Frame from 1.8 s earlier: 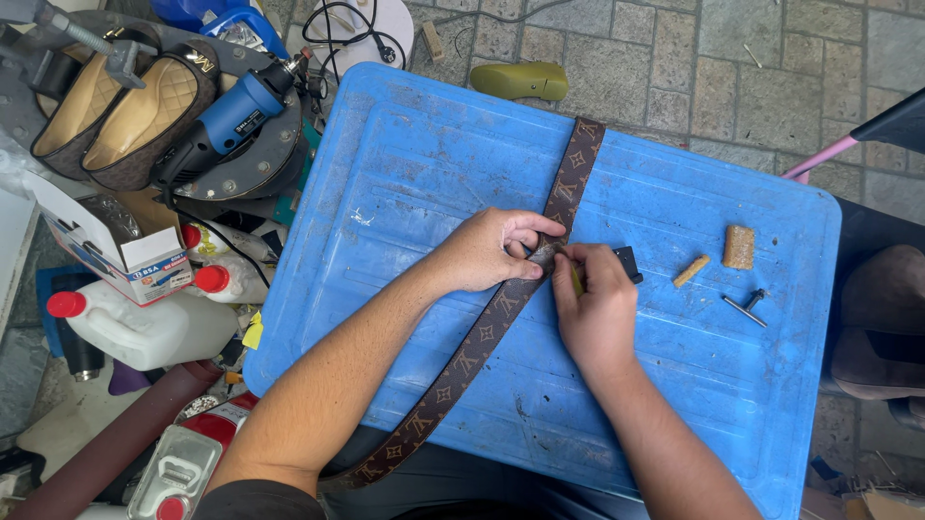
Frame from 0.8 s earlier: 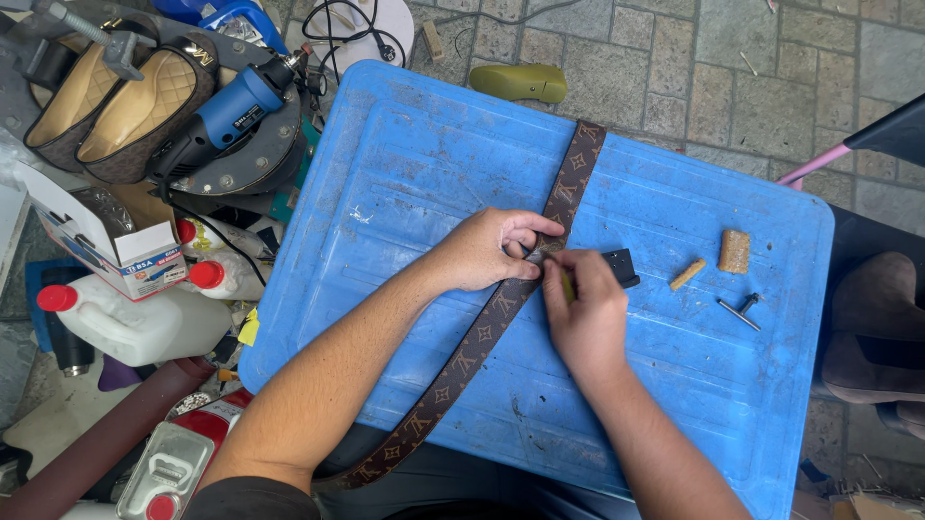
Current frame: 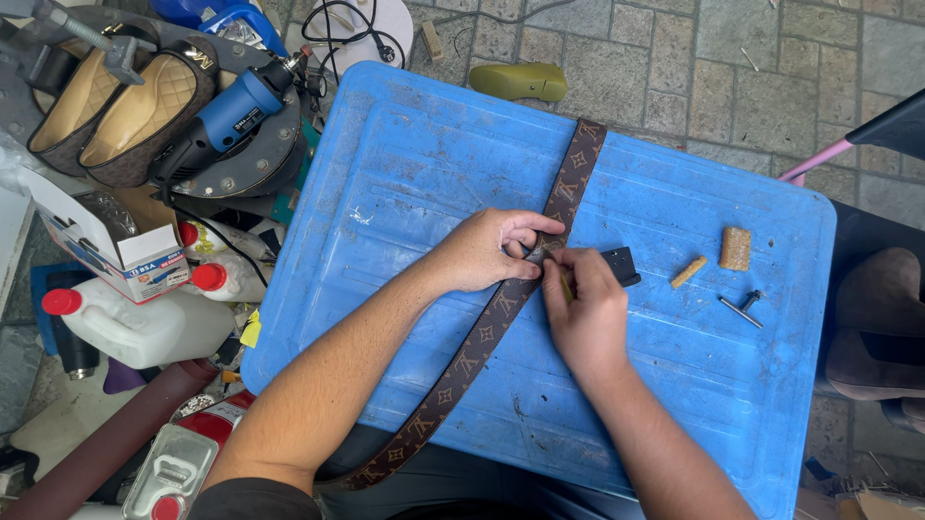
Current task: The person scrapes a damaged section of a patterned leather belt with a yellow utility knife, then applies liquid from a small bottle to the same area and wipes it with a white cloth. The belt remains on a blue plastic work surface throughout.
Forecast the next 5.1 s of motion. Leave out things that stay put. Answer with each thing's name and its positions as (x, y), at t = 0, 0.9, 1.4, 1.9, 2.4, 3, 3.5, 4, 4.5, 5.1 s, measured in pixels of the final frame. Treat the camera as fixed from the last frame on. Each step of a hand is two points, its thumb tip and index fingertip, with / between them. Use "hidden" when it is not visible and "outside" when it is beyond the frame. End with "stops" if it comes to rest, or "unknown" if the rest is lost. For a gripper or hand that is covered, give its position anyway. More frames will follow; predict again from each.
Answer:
brown patterned leather belt: (499, 311) (494, 312) (498, 310) (515, 310) (530, 320) (561, 331) (486, 321) (448, 304) (429, 338) (411, 335)
yellow utility knife: (565, 286) (563, 288) (567, 286) (586, 291) (601, 277) hidden hidden hidden hidden (520, 278)
left hand: (539, 279)/(561, 229) (535, 271)/(557, 222) (538, 270)/(560, 218) (548, 244)/(535, 196) (578, 245)/(566, 224) (544, 353)/(542, 327) (495, 307)/(496, 265) (471, 281)/(488, 242) (459, 281)/(458, 238) (442, 286)/(445, 253)
right hand: (554, 260)/(564, 257) (553, 264)/(563, 260) (554, 265)/(562, 261) (587, 252)/(598, 227) (571, 282)/(628, 222) (585, 270)/(599, 242) (567, 261)/(597, 222) (396, 321)/(398, 278) unknown

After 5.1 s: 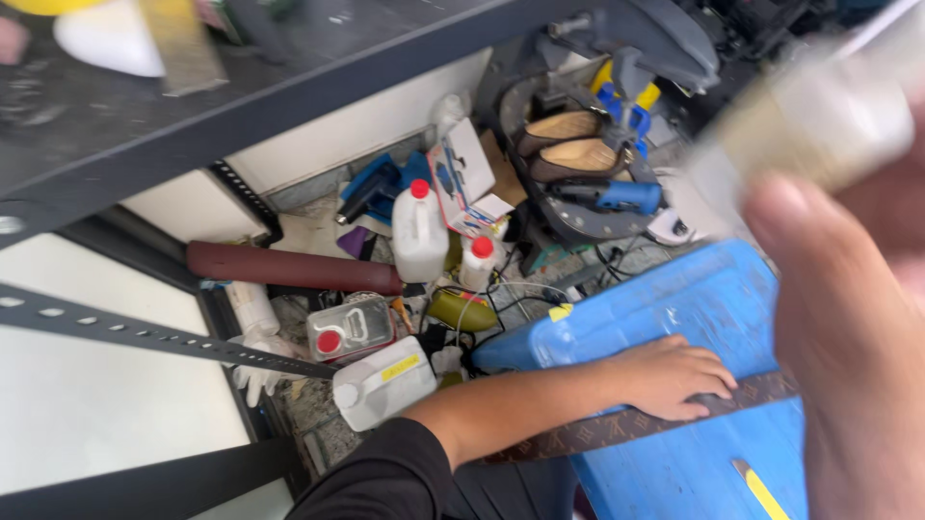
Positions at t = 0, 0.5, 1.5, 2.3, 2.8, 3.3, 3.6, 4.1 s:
brown patterned leather belt: (636, 423) (680, 426) (697, 433) (697, 433) (692, 431) (689, 423) (684, 426) hidden
small squeeze bottle with yellowish label: (802, 137) (790, 498) (777, 483) (786, 483) (790, 483) (787, 466) (779, 353) outside
left hand: (707, 417)/(732, 399) (730, 418)/(759, 418) (769, 429)/(778, 414) (776, 422)/(783, 406) (773, 422)/(777, 406) (761, 412)/(781, 390) (775, 413)/(775, 384) (787, 440)/(782, 413)
right hand: (758, 219)/(804, 146) (769, 511)/(802, 491) (757, 487)/(791, 464) (760, 478)/(790, 463) (763, 489)/(802, 469) (770, 485)/(799, 472) (768, 377)/(790, 358) outside

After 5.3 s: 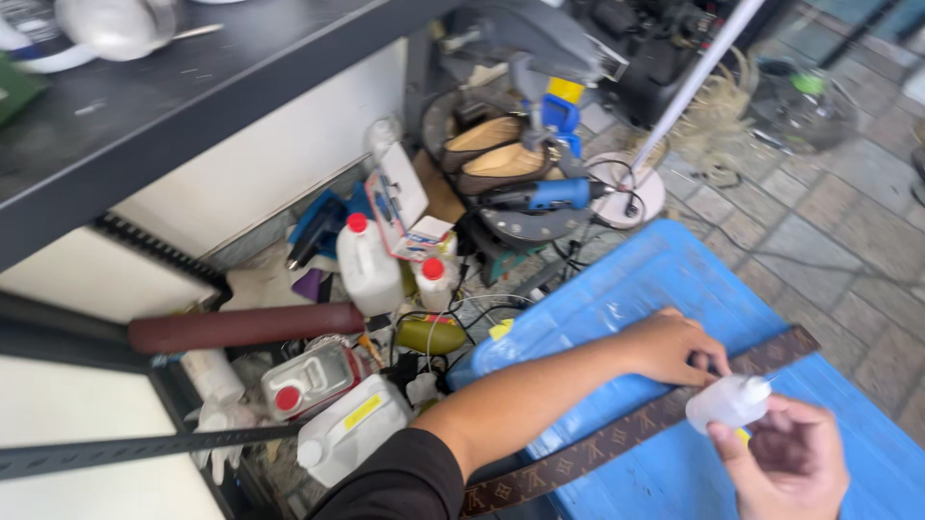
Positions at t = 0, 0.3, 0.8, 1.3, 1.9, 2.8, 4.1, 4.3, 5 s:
brown patterned leather belt: (636, 428) (625, 430) (651, 430) (666, 419) (644, 402) (644, 402) (669, 416) (663, 412) (670, 425)
small clear squeeze bottle: (727, 404) (737, 471) (725, 479) (741, 479) (675, 453) (674, 477) (760, 472) (762, 467) (750, 457)
pair of brown flat shoes: (496, 152) (496, 152) (496, 152) (496, 152) (496, 152) (493, 112) (712, 174) stops
left hand: (712, 391)/(720, 371) (701, 392)/(711, 376) (725, 403)/(741, 382) (724, 397)/(744, 385) (676, 345)/(683, 333) (468, 119)/(474, 110) (742, 387)/(724, 371) (731, 387)/(714, 372) (730, 402)/(707, 379)
right hand: (718, 422)/(763, 397) (729, 485)/(770, 464) (721, 491)/(761, 469) (737, 486)/(770, 461) (673, 459)/(687, 428) (669, 471)/(664, 444) (753, 474)/(787, 448) (753, 464)/(792, 447) (735, 452)/(767, 433)

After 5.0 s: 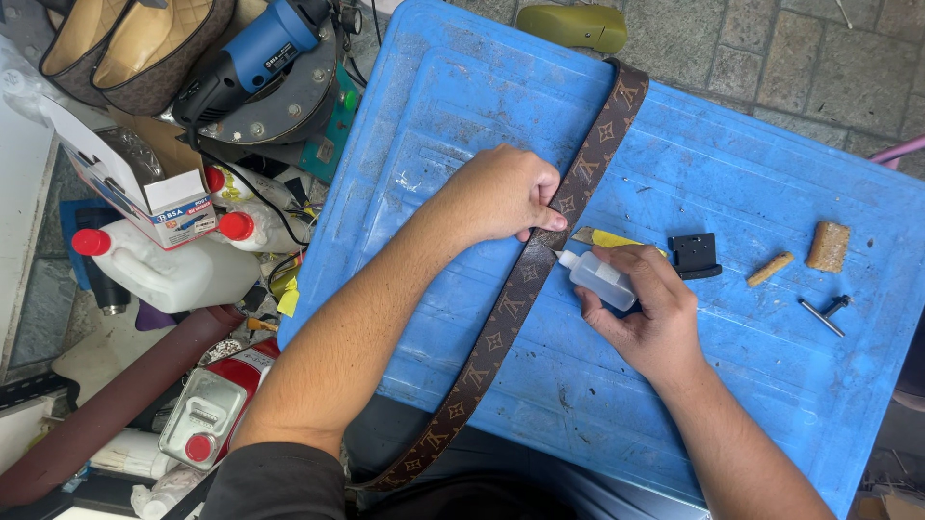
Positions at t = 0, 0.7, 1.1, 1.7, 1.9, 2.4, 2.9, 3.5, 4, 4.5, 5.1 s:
brown patterned leather belt: (523, 283) (525, 286) (525, 289) (520, 280) (521, 281) (527, 283) (519, 283) (521, 284) (518, 287) (531, 244) (531, 244)
small clear squeeze bottle: (601, 279) (609, 275) (611, 278) (603, 270) (603, 270) (603, 270) (603, 270) (603, 270) (603, 270) (560, 317) (471, 181)
thin tan stick: (769, 269) (769, 269) (769, 269) (769, 269) (758, 270) (618, 223) (551, 240) stops
left hand: (564, 228)/(531, 218) (565, 231)/(533, 215) (565, 230)/(532, 213) (553, 238)/(571, 192) (554, 237)/(569, 198) (560, 222)/(578, 202) (547, 222)/(563, 201) (546, 222)/(561, 198) (547, 216)/(547, 198) (546, 324)/(578, 309) (471, 216)/(451, 172)
right hand: (580, 290)/(600, 254) (590, 293)/(619, 260) (598, 297)/(642, 252) (781, 278)/(786, 257) (772, 278)/(786, 271) (638, 231)/(646, 219) (562, 248)/(550, 237) (564, 256)/(548, 243) (574, 249)/(556, 236) (573, 245)/(562, 231) (566, 253)/(555, 234)

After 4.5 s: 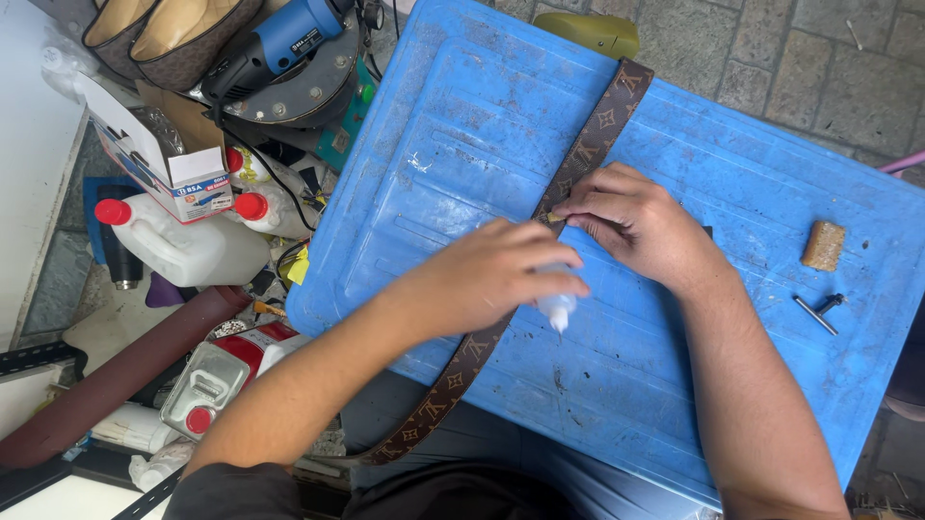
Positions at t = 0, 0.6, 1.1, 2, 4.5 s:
brown patterned leather belt: (532, 224) (532, 224) (519, 278) (520, 277) (509, 241)
small clear squeeze bottle: (556, 296) (475, 160) (466, 163) stops
thin tan stick: (556, 217) (550, 216) (550, 217) (551, 213) (658, 130)
left hand: (542, 301)/(574, 287) (474, 194)/(456, 149) (539, 274)/(509, 249) (536, 276)/(509, 252) (186, 317)/(192, 319)
right hand: (573, 227)/(563, 212) (566, 235)/(556, 215) (565, 248)/(551, 224) (563, 246)/(552, 221) (669, 227)/(654, 211)

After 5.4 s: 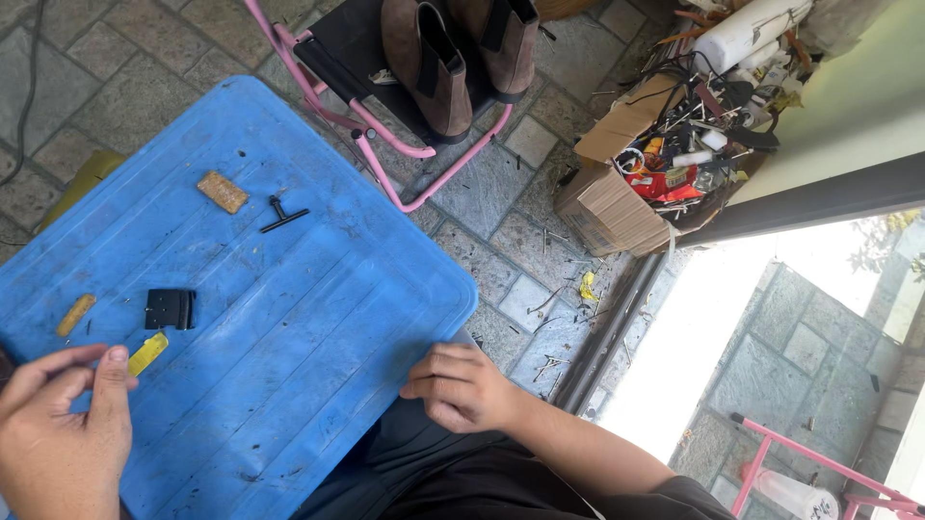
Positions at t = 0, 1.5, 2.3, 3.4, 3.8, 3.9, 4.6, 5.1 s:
white cloth: hidden hidden outside (242, 466) (278, 398) (273, 402) (192, 435) (217, 417)
left hand: (118, 352)/(115, 358) outside outside outside/(173, 518) (284, 442)/(265, 435) (288, 438)/(268, 434) (51, 486)/(49, 478) outside
right hand: (425, 394)/(409, 394) (345, 430)/(331, 442) outside (203, 346)/(174, 347) (147, 385)/(139, 379) (129, 407)/(120, 399) (145, 457)/(107, 421) (117, 425)/(108, 406)

